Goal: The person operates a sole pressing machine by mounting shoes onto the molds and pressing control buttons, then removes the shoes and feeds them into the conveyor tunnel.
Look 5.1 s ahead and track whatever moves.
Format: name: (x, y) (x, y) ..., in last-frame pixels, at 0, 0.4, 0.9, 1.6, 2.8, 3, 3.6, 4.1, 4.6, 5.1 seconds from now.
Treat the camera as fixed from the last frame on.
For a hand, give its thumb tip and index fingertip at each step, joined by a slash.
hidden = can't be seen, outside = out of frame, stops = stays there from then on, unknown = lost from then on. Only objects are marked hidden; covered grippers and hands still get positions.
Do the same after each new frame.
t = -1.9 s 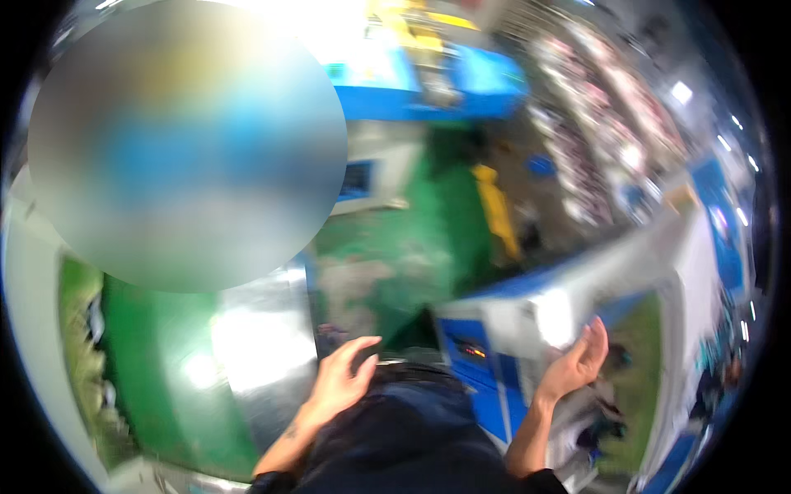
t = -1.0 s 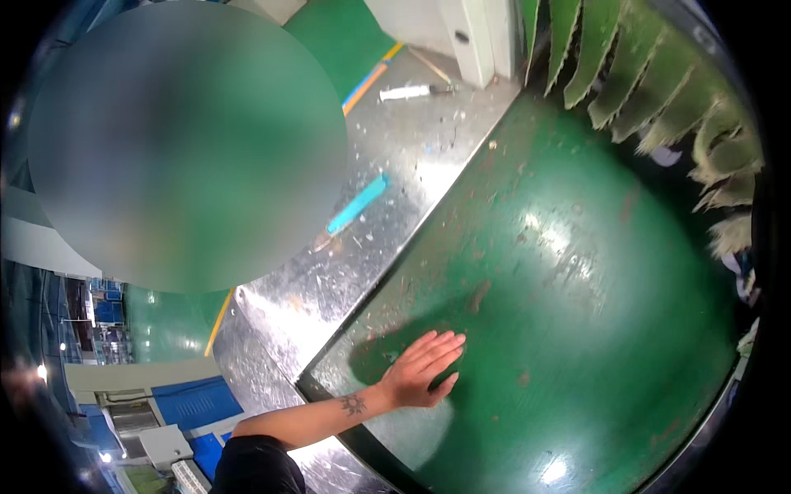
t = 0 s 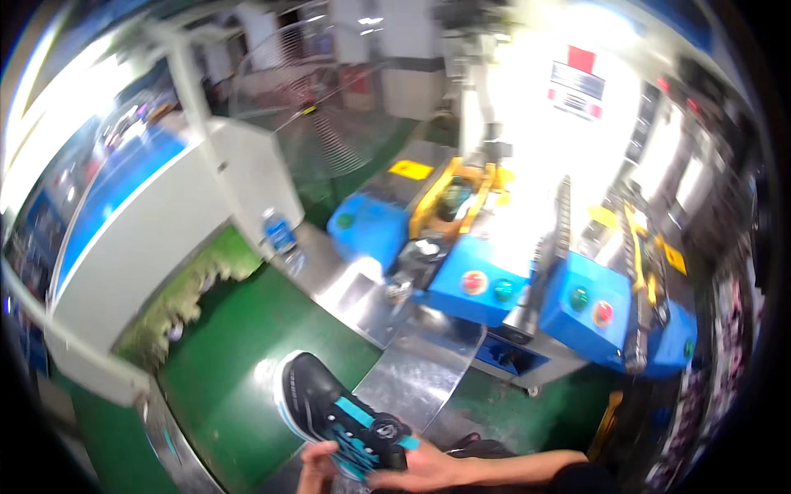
black and teal sneaker: (342, 417) (527, 341) (509, 247) (468, 210) (577, 204) stops
black and teal sneaker: (455, 198) (455, 198) (468, 206) (342, 375) (320, 484) outside (231, 479) (231, 479) hidden hidden
black and teal sneaker: hidden hidden hidden hidden (195, 309) (195, 309) (211, 314) (221, 336) (354, 480) outside
left hand: (330, 445)/(347, 415) (444, 316)/(418, 296) (467, 195)/(459, 195) (326, 406)/(324, 410) (323, 488)/(318, 486) outside (228, 446)/(215, 438) (216, 432)/(206, 421) (325, 470)/(350, 465) unknown
right hand: (382, 470)/(379, 424) (518, 391)/(518, 378) (524, 306)/(528, 303) (463, 204)/(484, 192) (478, 451)/(473, 439) (469, 433)/(469, 424) (206, 320)/(206, 303) (224, 350)/(239, 351) outside unknown

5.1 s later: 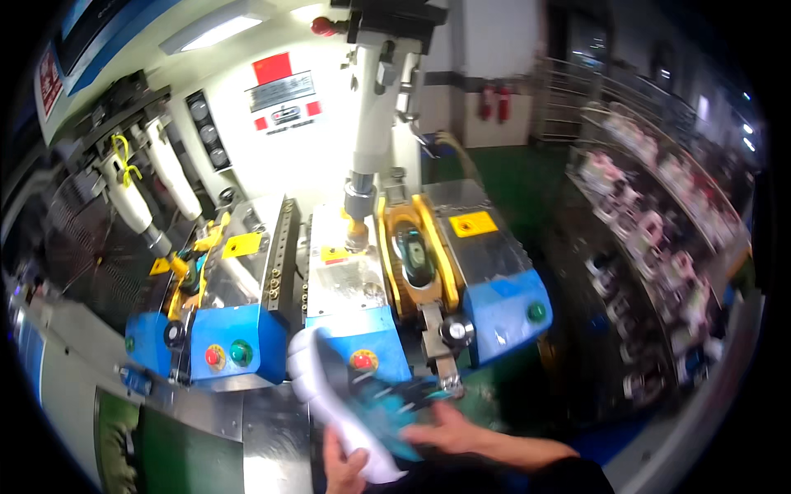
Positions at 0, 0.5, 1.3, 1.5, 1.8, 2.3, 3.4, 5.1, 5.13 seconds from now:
black and teal sneaker: (358, 405) (525, 345) (422, 236) (404, 233) (404, 234) (559, 154) stops
black and teal sneaker: (414, 256) (409, 252) (304, 451) (314, 450) (327, 447) (305, 453) (255, 491) hidden hidden
left hand: (348, 445)/(340, 418) (419, 256)/(398, 245) (303, 483)/(304, 477) outside (314, 468)/(316, 465) (277, 469)/(285, 467) outside outside/(154, 491) outside/(155, 493)
right hand: (402, 440)/(397, 398) (554, 383)/(562, 355) (417, 228)/(430, 219) (399, 235)/(413, 213) (402, 237)/(416, 213) (292, 354)/(285, 331) outside/(272, 486) (186, 478)/(187, 466) (182, 466)/(184, 452)

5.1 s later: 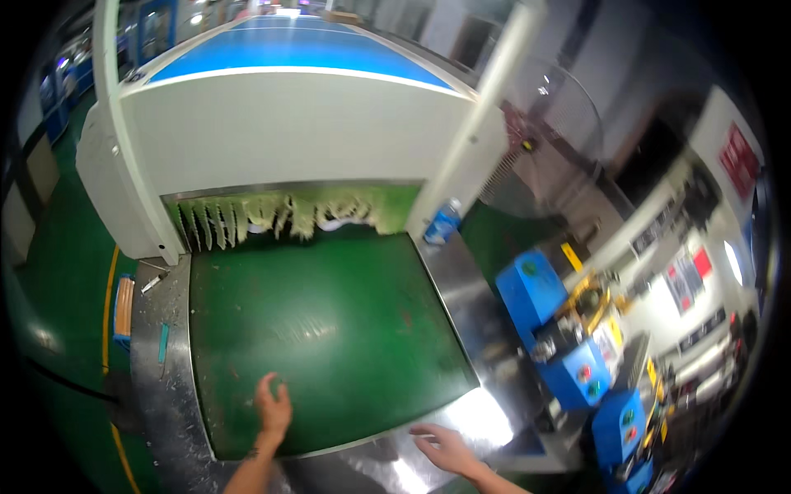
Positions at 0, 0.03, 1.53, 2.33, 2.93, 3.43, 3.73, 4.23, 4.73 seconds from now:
black and teal sneaker: (591, 303) (591, 303) (591, 303) (574, 294) (485, 281) (488, 339) (517, 360) (449, 471) (280, 480)
black and teal sneaker: (336, 221) (336, 221) (588, 421) (625, 346) (580, 291) (586, 299) stops
left hand: (278, 390)/(269, 377) (267, 383)/(257, 370) (439, 437)/(452, 435) (573, 301)/(567, 290) (472, 305)/(461, 300) (460, 356)/(450, 357) (491, 380)/(482, 373) (425, 474)/(416, 473) (280, 482)/(244, 478)
right hand: (409, 442)/(408, 429) (400, 424)/(400, 409) (506, 475)/(528, 428) (596, 402)/(589, 401) (581, 298)/(588, 305) (575, 296)/(584, 301) (580, 386)/(600, 363) (515, 470)/(509, 461) (433, 437)/(430, 428)

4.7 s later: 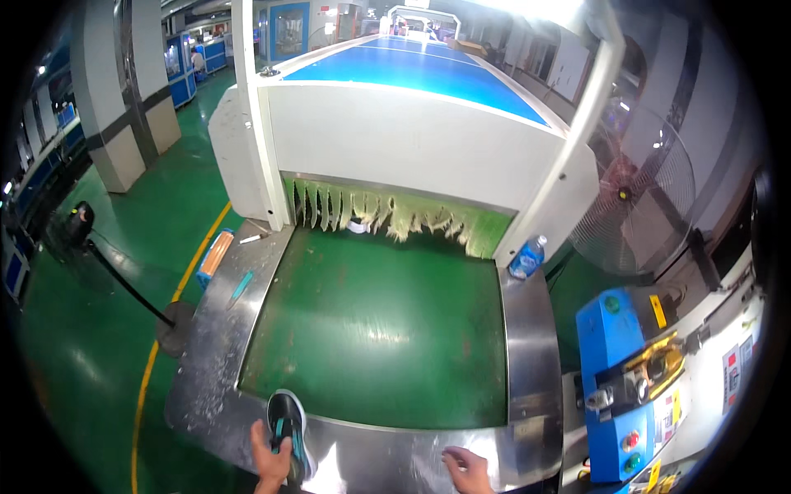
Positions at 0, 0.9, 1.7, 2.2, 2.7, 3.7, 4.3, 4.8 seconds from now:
black and teal sneaker: (288, 435) (288, 454) stops
black and teal sneaker: hidden hidden hidden hidden hidden outside outside (448, 481)
black and teal sneaker: (358, 225) (343, 294) (507, 464) hidden hidden hidden hidden hidden
left hand: (287, 439)/(257, 422) (277, 350)/(272, 336) (474, 489)/(484, 458) unknown
right hand: (446, 456)/(449, 449) (364, 310)/(361, 297) outside unknown

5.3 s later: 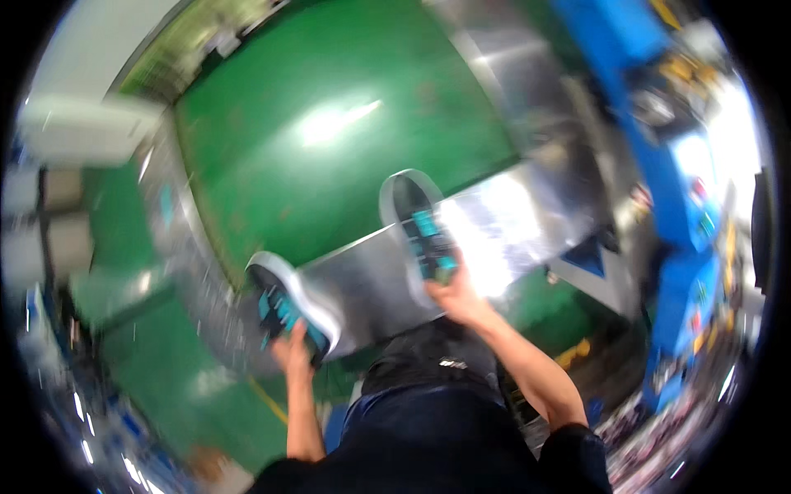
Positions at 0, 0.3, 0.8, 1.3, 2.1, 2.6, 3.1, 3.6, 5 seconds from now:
black and teal sneaker: (290, 309) (337, 257) outside outside hidden hidden hidden hidden hidden
black and teal sneaker: (420, 235) (484, 300) outside outside hidden hidden hidden hidden hidden
black and pink sneaker: hidden hidden hidden hidden (219, 34) (219, 34) (280, 162) (363, 330) (442, 255)
left hand: (300, 329)/(288, 321) (328, 276)/(315, 234) outside/(493, 473) outside unknown
right hand: (426, 293)/(444, 258) (475, 354)/(496, 292) outside outside (418, 355)/(408, 345) (254, 63)/(220, 62) (294, 155)/(305, 136) (424, 280)/(451, 226) (449, 295)/(469, 257)

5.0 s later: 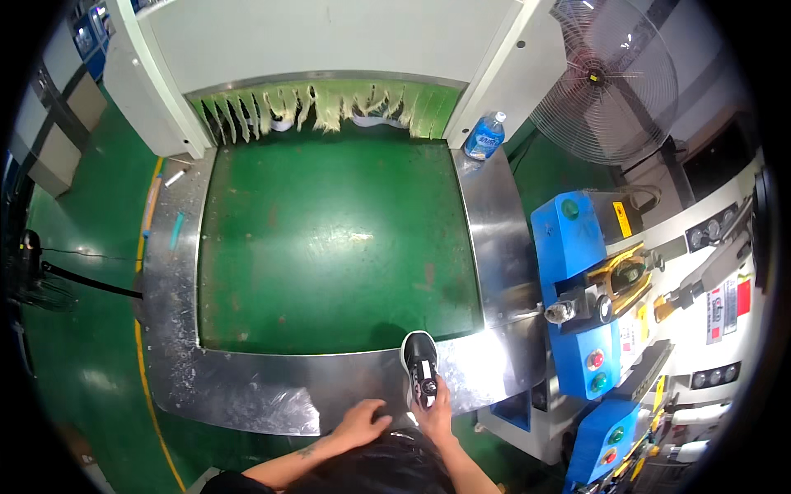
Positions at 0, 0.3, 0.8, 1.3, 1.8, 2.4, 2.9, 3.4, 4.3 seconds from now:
black and teal sneaker: (627, 273) (627, 273) (627, 273) (627, 273) (627, 273) (627, 273) (624, 328) (444, 281) (483, 431)
black and pink sneaker: (421, 370) (404, 388) (404, 388) (404, 388) (404, 388) hidden hidden hidden hidden
black and teal sneaker: (377, 117) (377, 117) (410, 113) (365, 279) (365, 454) (594, 456) (615, 420) (618, 330) (638, 369)
left hand: (390, 417)/(381, 402) (319, 321)/(309, 302) (299, 301)/(291, 282) (288, 280)/(280, 263) (328, 434)/(360, 418) (602, 345)/(602, 306) (629, 320)/(623, 303) (392, 345)/(386, 312) (441, 474)/(443, 444)
right hand: (413, 403)/(439, 379) (430, 379)/(452, 354) (406, 113)/(403, 95) (384, 296)/(425, 262) outside/(421, 472) (544, 491)/(562, 469) (592, 451)/(590, 443) (616, 324)/(627, 332) (507, 483)/(527, 454)

